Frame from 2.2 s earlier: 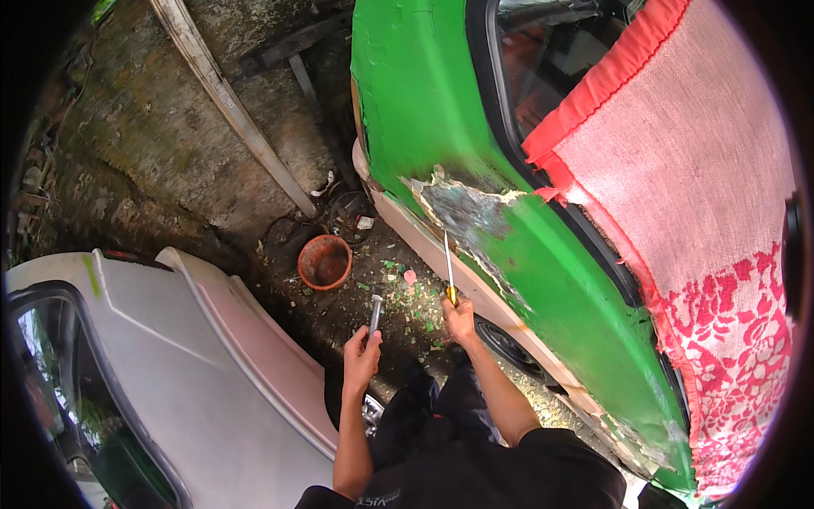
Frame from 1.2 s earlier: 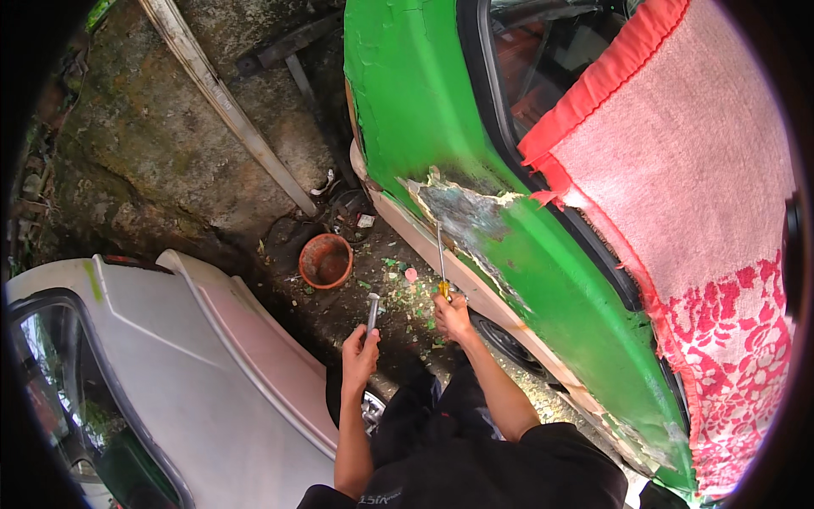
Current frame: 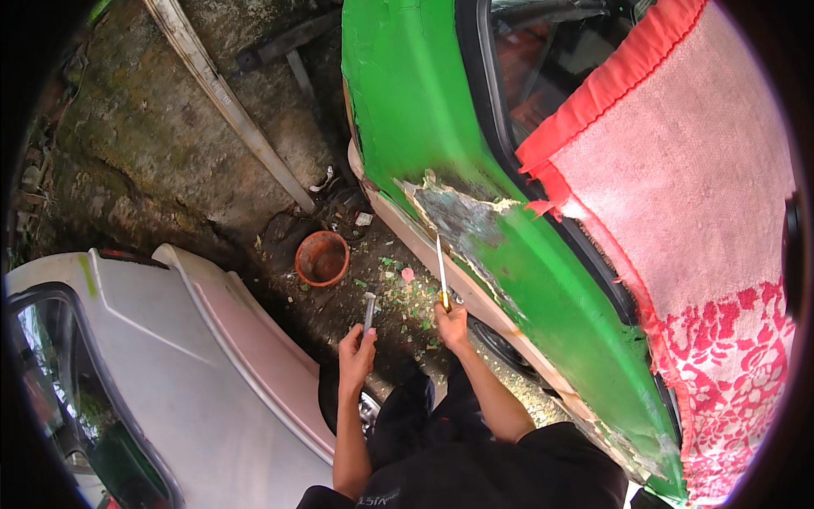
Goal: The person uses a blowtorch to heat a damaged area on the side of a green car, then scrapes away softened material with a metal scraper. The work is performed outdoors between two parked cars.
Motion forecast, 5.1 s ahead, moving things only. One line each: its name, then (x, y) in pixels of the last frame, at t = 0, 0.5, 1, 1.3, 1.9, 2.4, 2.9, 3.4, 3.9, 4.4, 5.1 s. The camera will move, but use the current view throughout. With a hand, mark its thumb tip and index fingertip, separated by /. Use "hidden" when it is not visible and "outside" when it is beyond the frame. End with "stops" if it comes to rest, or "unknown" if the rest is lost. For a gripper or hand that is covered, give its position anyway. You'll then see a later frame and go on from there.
yellow-handled screwdriver: (443, 279) (440, 274) (436, 271) (437, 265) (445, 287) (435, 266) (438, 277) (431, 277) (432, 272) (449, 295) (449, 278)
small metal hammer: (368, 318) (367, 321) (368, 324) (373, 323) (373, 326) (371, 329) (372, 330) (361, 331) (355, 345) (375, 371) (371, 340)
left hand: (374, 329)/(373, 343) (373, 330)/(373, 342) (372, 336)/(374, 349) (377, 333)/(376, 346) (377, 336)/(378, 349) (377, 339)/(377, 351) (377, 339)/(377, 352) (365, 341)/(365, 353) (359, 353)/(360, 364) (381, 384)/(384, 393) (378, 356)/(380, 365)
right hand: (434, 303)/(437, 316) (433, 299)/(436, 311) (430, 296)/(433, 309) (432, 287)/(436, 293) (436, 306)/(438, 318) (430, 293)/(433, 305) (429, 302)/(434, 314) (416, 299)/(424, 312) (422, 295)/(430, 308) (451, 323)/(444, 320) (446, 305)/(445, 293)

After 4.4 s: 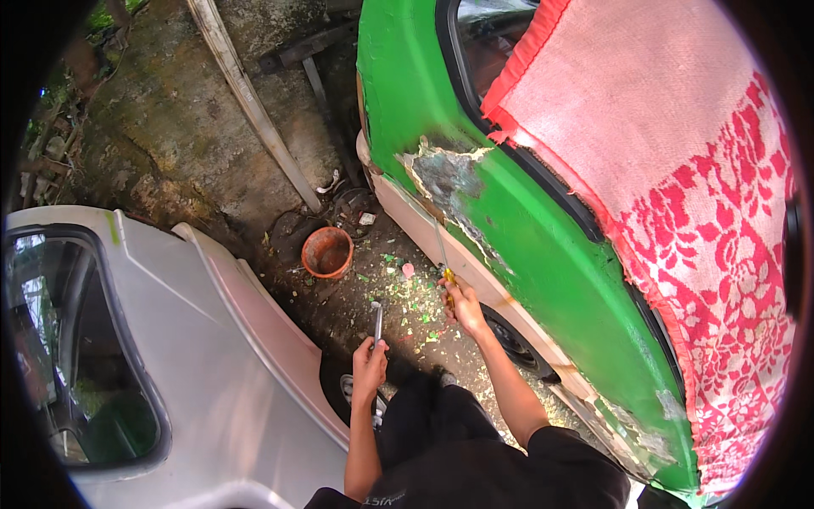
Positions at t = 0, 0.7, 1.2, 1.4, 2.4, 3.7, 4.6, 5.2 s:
yellow-handled screwdriver: (445, 260) (445, 240) (442, 239) (441, 233) (444, 236) (399, 282) (395, 290) (358, 284)
small metal hammer: (378, 328) (375, 294) (377, 277) (366, 271) (365, 284) (397, 276) (398, 283) (422, 245)
left hand: (383, 341)/(386, 351) (381, 309)/(383, 319) (386, 292)/(387, 302) (374, 285)/(377, 296) (372, 297)/(374, 308) (398, 270)/(409, 291) (405, 294)/(404, 311) (358, 284)/(369, 279)
right hand: (448, 284)/(442, 284) (442, 264)/(441, 255) (444, 257)/(442, 244) (442, 249)/(443, 236) (446, 254)/(450, 238) (424, 295)/(403, 310) (396, 265)/(393, 274) (425, 251)/(420, 256)

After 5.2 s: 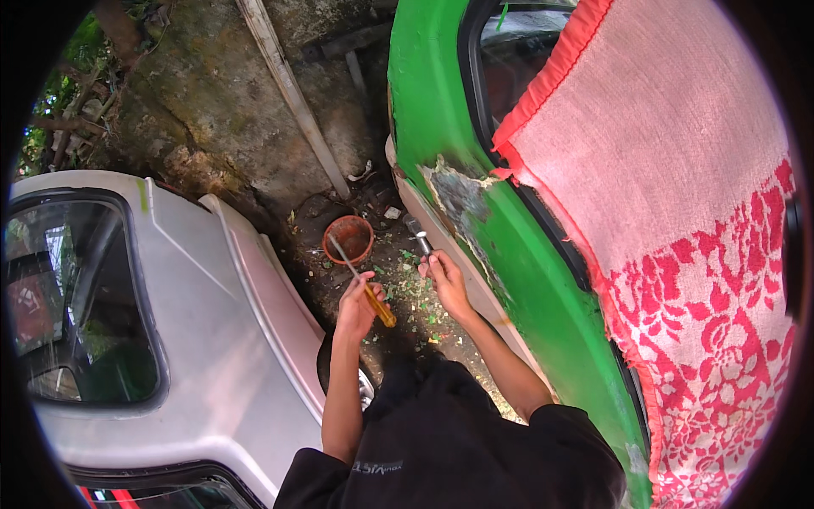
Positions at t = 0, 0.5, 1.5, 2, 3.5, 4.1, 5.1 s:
yellow-handled screwdriver: (361, 280) (429, 257) (433, 251) (430, 243) (434, 256) (447, 256) (442, 247)
small metal hammer: (427, 253) (480, 290) (477, 310) (433, 312) (481, 321) (476, 329) (463, 329)
left hand: (361, 280)/(373, 276) (429, 248)/(436, 258) (437, 243)/(443, 250) (436, 232)/(437, 239) (430, 253)/(444, 248) (454, 250)/(450, 251) (449, 237)/(448, 235)
right hand: (429, 260)/(424, 264) (478, 293)/(472, 294) (479, 317)/(475, 308) (441, 323)/(440, 307) (482, 326)/(481, 315) (479, 335)/(479, 321) (473, 336)/(473, 316)

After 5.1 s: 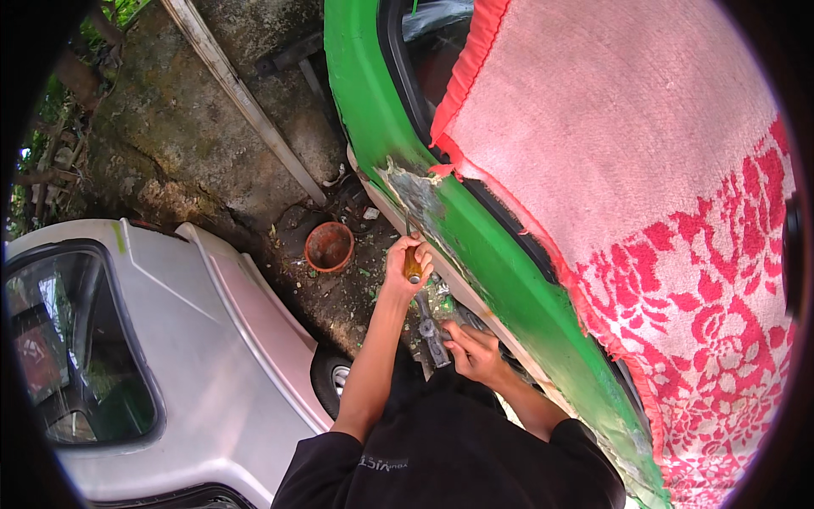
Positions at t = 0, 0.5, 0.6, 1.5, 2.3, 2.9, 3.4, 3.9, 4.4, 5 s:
small metal hammer: (435, 333) (426, 329) (426, 332) (426, 317) (436, 325) (435, 325) (428, 330) (422, 331) (419, 315) (423, 328)
right hand: (447, 339)/(443, 319) (437, 339)/(432, 317) (438, 342)/(434, 320) (438, 329)/(436, 310) (445, 335)/(444, 316) (446, 338)/(444, 319) (435, 330)/(433, 308) (431, 335)/(427, 314) (429, 328)/(427, 306) (429, 333)/(428, 314)

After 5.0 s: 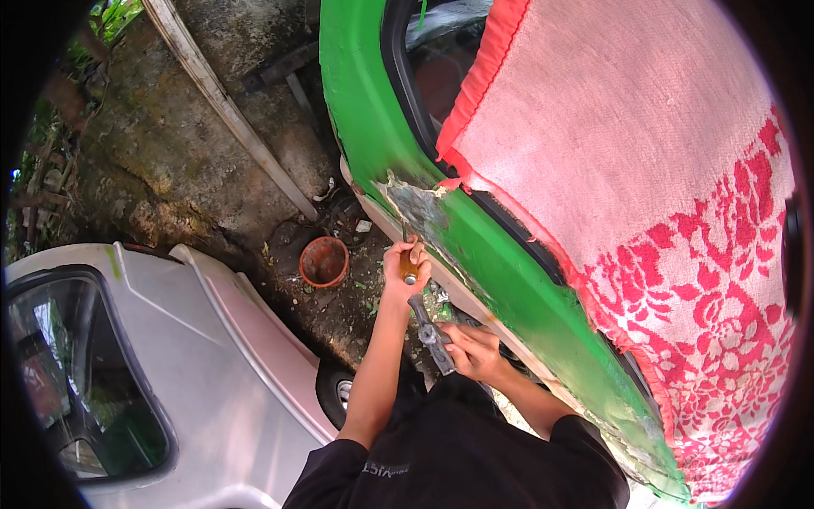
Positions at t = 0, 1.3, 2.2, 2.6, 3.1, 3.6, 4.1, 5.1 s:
small metal hammer: (435, 336) (438, 319) (434, 323) (444, 321) (451, 327) (453, 316) (451, 318) (456, 302)
left hand: (410, 240)/(412, 238) (406, 237)/(408, 237) (404, 240)/(406, 238) (414, 248)/(419, 250) (419, 248)/(421, 254) (411, 247)/(419, 256) (411, 247)/(419, 256) (408, 245)/(412, 252)
right hand: (441, 340)/(439, 322) (445, 330)/(445, 309) (446, 331)/(443, 310) (455, 333)/(452, 314) (460, 339)/(457, 317) (459, 334)/(458, 311) (457, 337)/(457, 314) (460, 318)/(457, 297)

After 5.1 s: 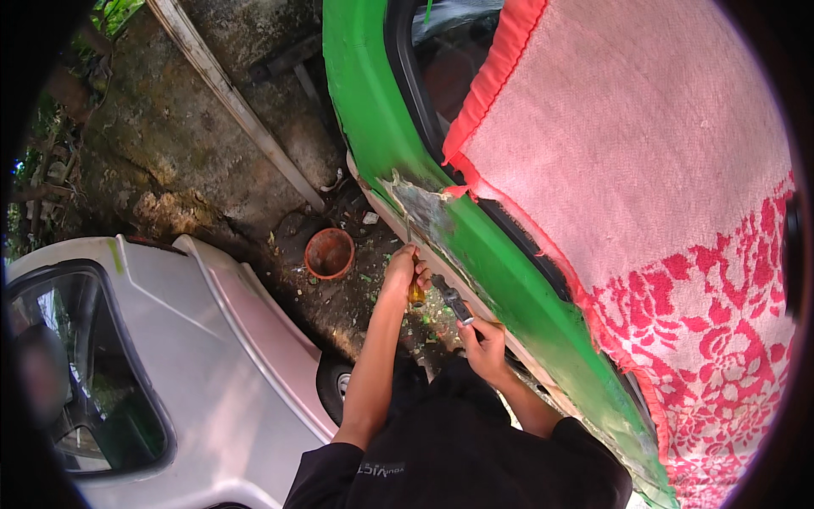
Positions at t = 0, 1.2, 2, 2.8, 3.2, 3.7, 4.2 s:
yellow-handled screwdriver: (413, 265) (411, 257) (411, 249) (408, 246) (409, 252) (407, 257) (401, 267)
small metal hammer: (458, 308) (430, 326) (432, 310) (426, 309) (443, 314) (437, 313) (432, 317)
left hand: (412, 246)/(416, 254) (413, 237)/(414, 244) (411, 232)/(414, 237) (408, 228)/(410, 234) (410, 235)/(411, 242) (408, 244)/(414, 249) (402, 261)/(414, 249)
right hand: (461, 325)/(459, 303) (439, 340)/(436, 320) (444, 325)/(442, 306) (437, 331)/(435, 311) (449, 331)/(451, 310) (443, 328)/(446, 307) (434, 334)/(438, 315)

